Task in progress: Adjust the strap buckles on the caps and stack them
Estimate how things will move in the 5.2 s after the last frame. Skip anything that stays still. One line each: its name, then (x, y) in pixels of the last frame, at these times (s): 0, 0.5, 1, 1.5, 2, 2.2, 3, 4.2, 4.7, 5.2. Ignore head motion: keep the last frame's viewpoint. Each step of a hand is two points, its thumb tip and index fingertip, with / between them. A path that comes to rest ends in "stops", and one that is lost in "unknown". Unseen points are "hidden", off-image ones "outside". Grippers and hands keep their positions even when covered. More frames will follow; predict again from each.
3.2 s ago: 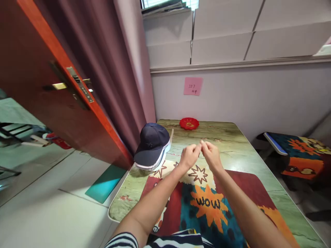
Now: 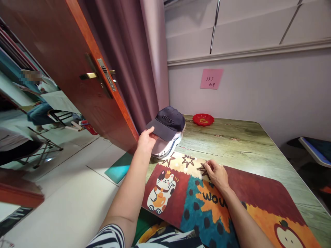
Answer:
black baseball cap: (167, 123) (212, 144) (211, 155) (223, 159) (205, 149) (208, 150) (208, 150) (209, 148) (212, 149) (213, 149)
left hand: (154, 127)/(152, 126) (197, 155)/(194, 145) (195, 146)/(199, 148) (201, 140)/(203, 140) (183, 146)/(188, 143) (192, 142)/(196, 141) (204, 157)/(205, 156) (206, 146)/(207, 145) (209, 148)/(209, 143) (208, 144)/(207, 140)
right hand: (205, 163)/(206, 168) (230, 153)/(218, 151) (226, 157)/(220, 156) (232, 156)/(230, 152) (228, 154)/(229, 152) (236, 153)/(237, 146) (224, 154)/(219, 155) (212, 143)/(211, 145) (211, 141)/(212, 146) (223, 135)/(217, 138)

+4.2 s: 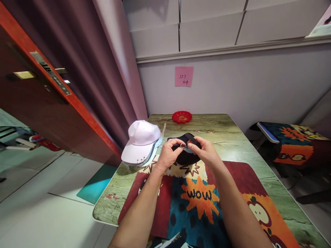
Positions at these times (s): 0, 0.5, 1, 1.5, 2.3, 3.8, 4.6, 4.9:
left hand: (184, 146)/(184, 146) (188, 148)/(187, 143) (185, 144)/(184, 141) (186, 147)/(185, 142) (190, 148)/(186, 142) (185, 143)/(183, 146) (175, 140)/(176, 141) (184, 145)/(180, 143)
right hand: (188, 143)/(188, 144) (187, 141)/(189, 146) (197, 134)/(193, 137) (191, 142)/(190, 144) (190, 141)/(194, 149) (189, 141)/(186, 142) (185, 148)/(185, 143) (185, 148)/(184, 143)

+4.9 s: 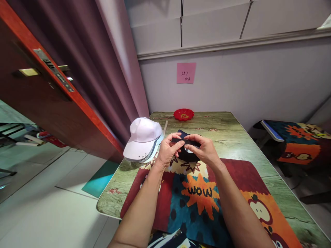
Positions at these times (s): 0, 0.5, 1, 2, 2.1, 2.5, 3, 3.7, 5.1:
black baseball cap: (187, 147) (189, 147) (189, 147) (193, 149) stops
left hand: (184, 142)/(180, 140) (181, 141)/(177, 140) (187, 143)/(184, 141) (192, 149)/(191, 141) (192, 147)/(189, 142) (192, 145)/(191, 142) (190, 145)/(192, 139) (191, 146)/(196, 140) (194, 150)/(193, 144)
right hand: (185, 145)/(185, 140) (195, 144)/(193, 139) (191, 142)/(189, 138) (197, 135)/(195, 142) (198, 135)/(196, 142) (197, 135)/(199, 141) (194, 139)/(197, 144) (194, 142)/(198, 147) (196, 143)/(196, 147)

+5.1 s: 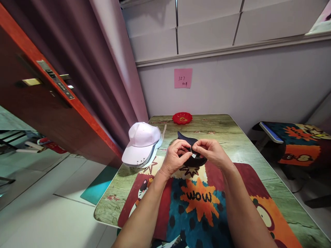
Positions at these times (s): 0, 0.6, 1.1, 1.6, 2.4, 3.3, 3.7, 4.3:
black baseball cap: (192, 151) (190, 152) (187, 150) stops
left hand: (191, 154)/(191, 148) (188, 152)/(190, 148) (184, 149)/(184, 144) (186, 146)/(184, 148) (177, 144)/(175, 148) (182, 149)/(184, 144) (182, 148)/(183, 150) (181, 152)/(183, 153)
right hand: (192, 147)/(193, 151) (188, 147)/(192, 150) (184, 149)/(183, 144) (184, 149)/(183, 146) (184, 151)/(185, 141) (185, 150)/(182, 147) (188, 151)/(186, 148) (189, 150)/(190, 153)

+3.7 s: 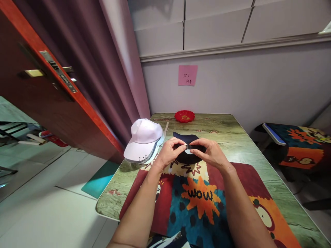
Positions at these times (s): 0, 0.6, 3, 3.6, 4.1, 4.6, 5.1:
black baseball cap: (187, 148) (188, 148) (196, 160) (187, 144) (220, 119) (235, 141) (237, 141)
left hand: (186, 146)/(186, 147) (184, 149)/(187, 151) (170, 142)/(181, 141) (172, 146)/(174, 144) (181, 158)/(183, 161) (183, 163)/(184, 163) (184, 164)/(184, 164)

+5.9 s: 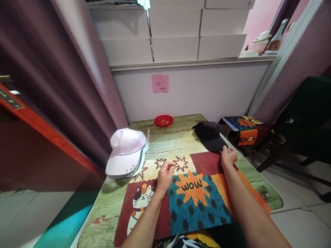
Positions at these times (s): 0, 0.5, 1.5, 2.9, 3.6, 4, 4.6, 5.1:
light pink baseball cap: (126, 150) (126, 150) (131, 146) (178, 151) (177, 145) (179, 155) stops
left hand: (174, 167)/(175, 166) (174, 169)/(176, 168) (130, 140)/(117, 134) (158, 133)/(165, 140) (167, 134)/(165, 137) (173, 140)/(171, 143) (173, 141)/(172, 140) (179, 142)/(178, 138)
right hand: (224, 147)/(229, 148) (201, 144)/(198, 145) (184, 141)/(184, 143) (193, 134)/(187, 128) (190, 136)/(188, 134) (181, 146)/(178, 145) (177, 137)/(179, 143) (177, 133)/(180, 142)

